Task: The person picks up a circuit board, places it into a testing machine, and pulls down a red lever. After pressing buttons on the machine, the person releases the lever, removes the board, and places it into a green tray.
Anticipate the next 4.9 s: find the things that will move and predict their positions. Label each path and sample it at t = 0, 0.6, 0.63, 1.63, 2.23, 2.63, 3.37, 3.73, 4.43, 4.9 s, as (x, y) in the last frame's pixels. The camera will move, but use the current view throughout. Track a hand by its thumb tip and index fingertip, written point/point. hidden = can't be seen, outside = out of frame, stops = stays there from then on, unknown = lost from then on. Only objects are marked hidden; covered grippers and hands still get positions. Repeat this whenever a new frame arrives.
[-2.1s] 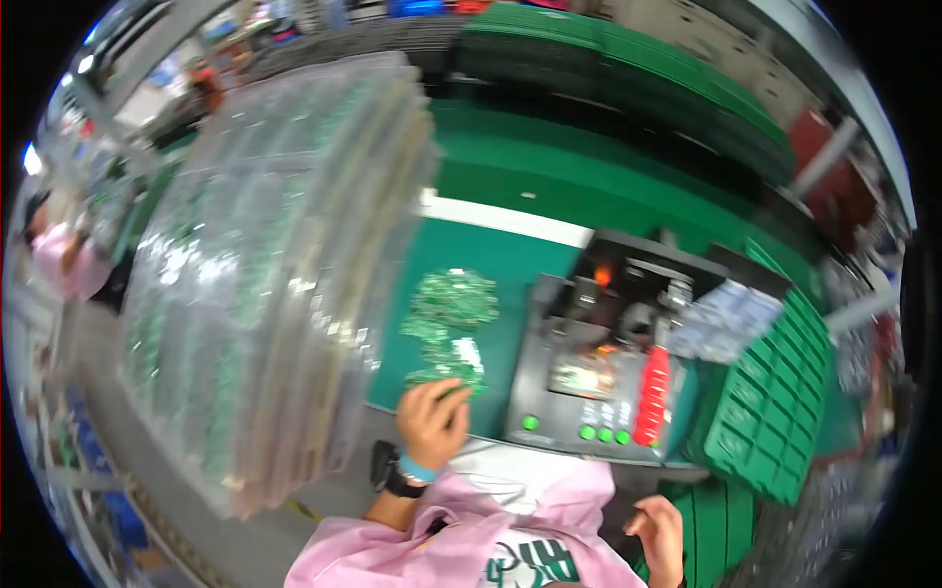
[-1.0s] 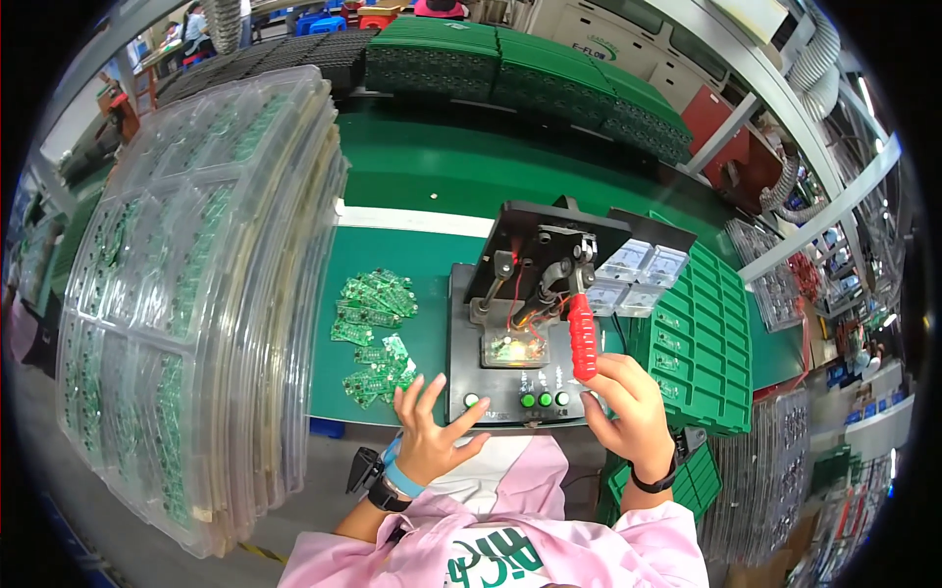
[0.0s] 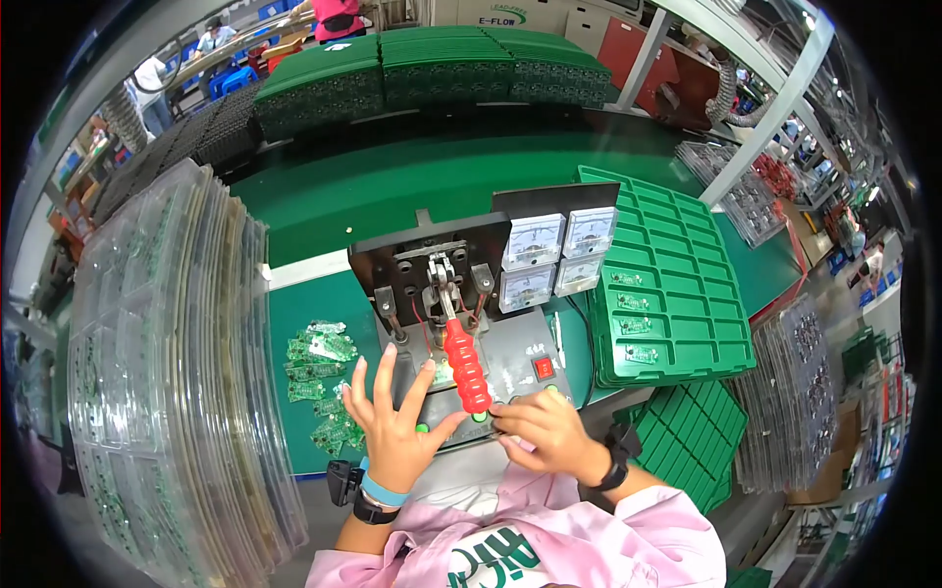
red-handled clamp lever: (467, 367) (467, 367) (467, 367) (467, 367) (467, 367) (403, 176) (382, 363) (385, 371) (390, 379) (414, 371)
small green circuit board: (442, 373) (442, 373) (442, 373) (620, 253) stops
small green circuit board: hidden hidden hidden (363, 421) hidden hidden hidden hidden (447, 364) (447, 364)
left hand: (453, 414)/(431, 366) (366, 449)/(340, 428) (365, 450)/(341, 430) (342, 417)/(343, 407) (480, 417)/(461, 369) (500, 427)/(461, 369) (419, 436)/(418, 426) (402, 431)/(384, 404) (421, 411)/(404, 370) (430, 414)/(401, 376)
right hand: (508, 439)/(493, 416) (481, 392)/(463, 362) (483, 408)/(457, 385) (628, 257)/(632, 253) (443, 246)/(451, 199) (384, 240)/(384, 193) (441, 387)/(438, 372) (372, 361)/(359, 339) (473, 437)/(476, 423) (437, 450)/(437, 428)

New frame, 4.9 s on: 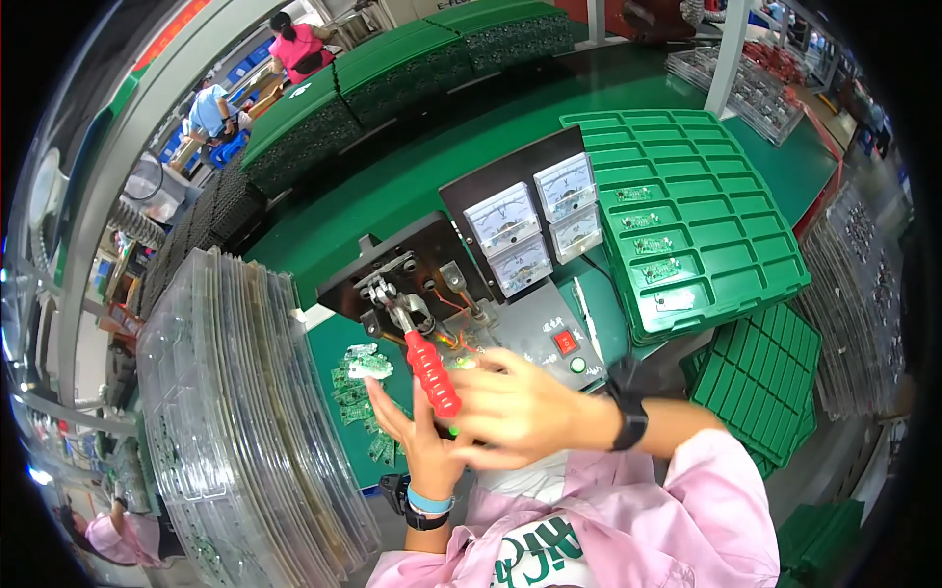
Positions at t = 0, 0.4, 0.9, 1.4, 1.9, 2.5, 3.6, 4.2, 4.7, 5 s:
red-handled clamp lever: (433, 375) (364, 213) (364, 213) (364, 213) (364, 213) (365, 219) (453, 347) (453, 347) (368, 188) (350, 219)
small green circuit board: (462, 357) (462, 357) (493, 400) (631, 168) (627, 176) stops
small green circuit board: hidden hidden (402, 433) (463, 422) hidden hidden (472, 364) (472, 364) hidden hidden
left hand: (472, 409)/(436, 379) (412, 448)/(391, 439) (417, 443)/(407, 437) (457, 424)/(463, 403) (492, 392)/(488, 363) (530, 404)/(482, 361) (473, 408)/(435, 382) (494, 403)/(448, 360) (428, 425)/(387, 411) (408, 433)/(389, 420)
right hand: (461, 447)/(454, 427) (495, 415)/(464, 408) (527, 369)/(514, 365) (624, 154)/(633, 154) (406, 240)/(385, 203) (355, 253)/(352, 204) (529, 412)/(526, 397) (530, 413)/(528, 400) (391, 225)/(353, 194) (501, 351)/(497, 332)

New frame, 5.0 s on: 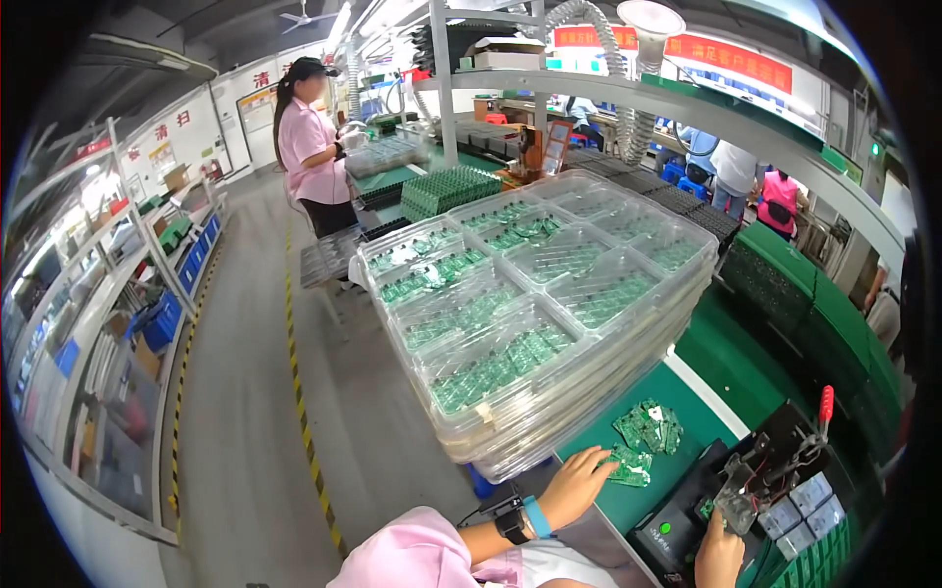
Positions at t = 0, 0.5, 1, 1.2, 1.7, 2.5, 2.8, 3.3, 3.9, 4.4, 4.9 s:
red-handled clamp lever: (826, 404) (826, 404) (826, 404) (826, 404) (826, 404) (826, 404) (826, 404) (826, 404) (826, 404) (825, 453) (825, 408)
small green circuit board: (624, 473) (623, 472) (712, 543) (713, 536) (714, 518) (712, 520) (710, 520) (714, 518) (714, 518) (714, 518) (703, 524)
left hand: (604, 480)/(616, 461) (612, 472)/(624, 456) (691, 541)/(708, 533) (696, 538)/(715, 531) (692, 548)/(712, 529) (684, 552)/(707, 530) (679, 570)/(704, 527) (652, 553)/(679, 533) (675, 544)/(709, 508) (655, 531)/(681, 483) (605, 481)/(612, 459)
right hand: (701, 535)/(713, 526) (768, 545)/(769, 533) (831, 543)/(838, 539) (826, 536)/(836, 525) (821, 528)/(837, 522) unknown

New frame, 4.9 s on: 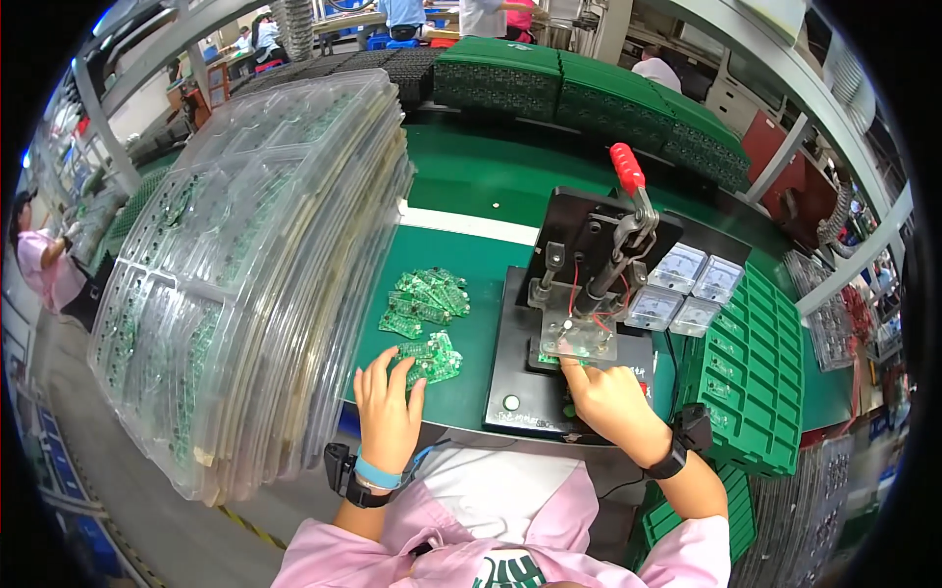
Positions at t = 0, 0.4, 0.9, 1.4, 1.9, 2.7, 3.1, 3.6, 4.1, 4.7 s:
small green circuit board: (561, 357) (692, 302) (798, 245) (764, 211) (740, 266) stops
small green circuit board: (411, 367) (409, 365) (547, 379) (548, 352) (557, 356) (546, 353) (546, 353) (546, 353) (542, 357) hidden
small green circuit board: hidden hidden hidden hidden hidden hidden hidden (435, 361) (428, 354) (554, 376)
left hand: (418, 385)/(407, 360) (413, 377)/(410, 356) (517, 380)/(536, 376) (542, 391)/(554, 365) (564, 417)/(570, 371) (517, 381)/(520, 338) (527, 407)/(534, 335) (447, 381)/(433, 338) (432, 380)/(436, 364) (519, 383)/(538, 367)
right hand: (578, 387)/(562, 358) (561, 380)/(562, 372) (804, 261)/(807, 253) (778, 215)/(769, 223) (588, 172)/(592, 137) (543, 440)/(553, 422) (551, 441)/(565, 422) (620, 280)/(656, 243) (554, 385)/(557, 383) (585, 404)/(587, 393)

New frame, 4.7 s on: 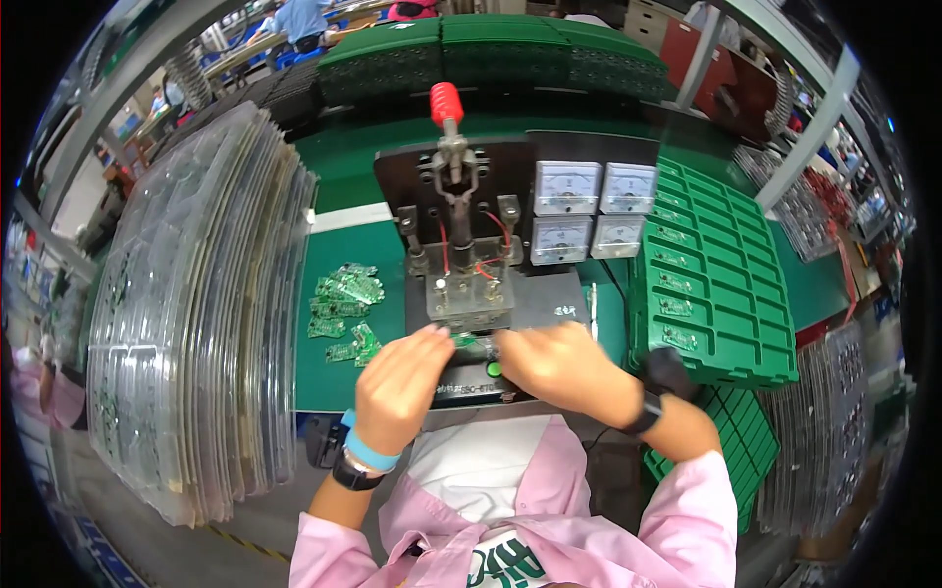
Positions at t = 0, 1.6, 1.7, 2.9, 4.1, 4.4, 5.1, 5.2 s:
small green circuit board: (462, 341) (450, 322) (450, 322) (462, 320) (736, 330) stops
small green circuit board: hidden hidden hidden (382, 355) (469, 321) (474, 319) (464, 318) (464, 318)
left hand: (430, 357)/(440, 336) (444, 360)/(436, 306) (445, 359)/(438, 305) (377, 369)/(376, 350) (493, 359)/(485, 319) (506, 377)/(496, 330) (463, 390)/(444, 322) (457, 384)/(435, 322)
right hand: (512, 360)/(508, 349) (492, 403)/(505, 385) (493, 404)/(505, 386) (493, 334)/(477, 314) (744, 334)/(745, 329) (731, 329)/(734, 321) (498, 393)/(509, 366) (501, 394)/(513, 370)

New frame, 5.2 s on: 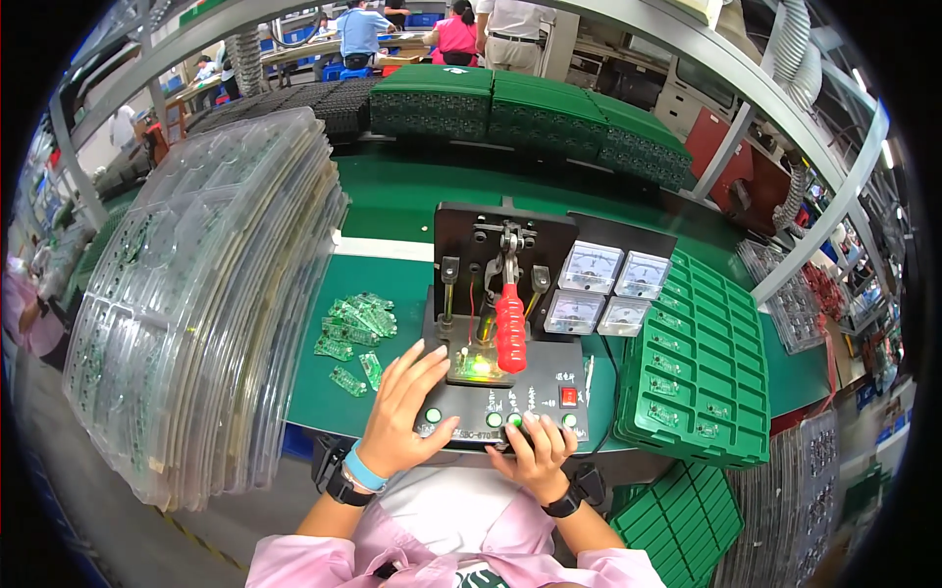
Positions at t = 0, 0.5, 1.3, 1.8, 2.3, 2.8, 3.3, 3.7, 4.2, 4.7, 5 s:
small green circuit board: (480, 366) (480, 366) (480, 366) (480, 366) (480, 366) (479, 374) (473, 391) (714, 388) stops
small green circuit board: (347, 381) (347, 381) (347, 381) (347, 381) (347, 381) (348, 385) (387, 366) (466, 365) (469, 367) stops
left hand: (456, 427)/(448, 367) (465, 415)/(465, 351) (457, 416)/(451, 344) (458, 414)/(450, 348) (343, 414)/(343, 377) (342, 404)/(348, 383) (373, 396)/(385, 379) (459, 388)/(480, 369) (481, 412)/(483, 376) (438, 399)/(437, 363) (441, 390)/(440, 349)
right hand: (490, 444)/(507, 424) (486, 451)/(501, 432) (505, 447)/(501, 430) (505, 443)/(501, 426) (548, 231)/(542, 186) (496, 391)/(494, 377) (504, 398)/(508, 394) (721, 390)/(724, 385) (564, 297)/(573, 251) (487, 463)/(501, 415) (478, 446)/(491, 424)

